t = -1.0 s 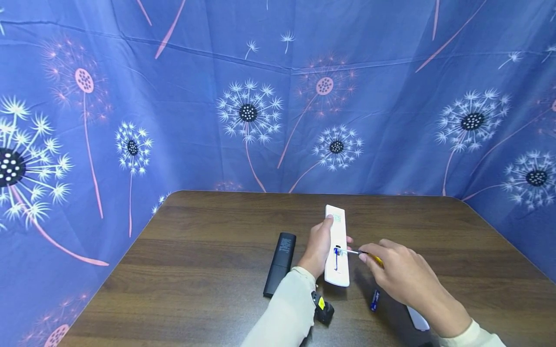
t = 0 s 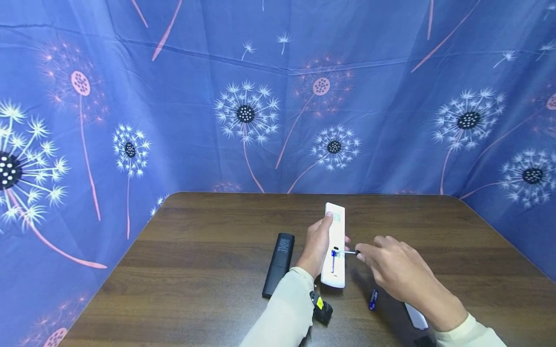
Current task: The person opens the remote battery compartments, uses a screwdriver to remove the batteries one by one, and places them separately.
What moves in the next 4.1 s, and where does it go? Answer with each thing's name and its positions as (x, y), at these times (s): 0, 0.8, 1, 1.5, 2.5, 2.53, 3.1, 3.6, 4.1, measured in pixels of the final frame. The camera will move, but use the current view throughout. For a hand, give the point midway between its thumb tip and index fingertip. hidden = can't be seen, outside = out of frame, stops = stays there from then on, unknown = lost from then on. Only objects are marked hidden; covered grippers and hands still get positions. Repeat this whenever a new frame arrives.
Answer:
yellow-handled screwdriver: (364, 254) (363, 255) (364, 255) (366, 257) (384, 267) (384, 267) (390, 271) (391, 275) (392, 277)
blue battery: (334, 260) (332, 263) (333, 263) (334, 262) (344, 264) (345, 264) (348, 267) (348, 270) (373, 294)
right hand: (364, 259) (362, 260) (363, 260) (366, 262) (381, 270) (382, 270) (385, 274) (386, 278) (389, 282)

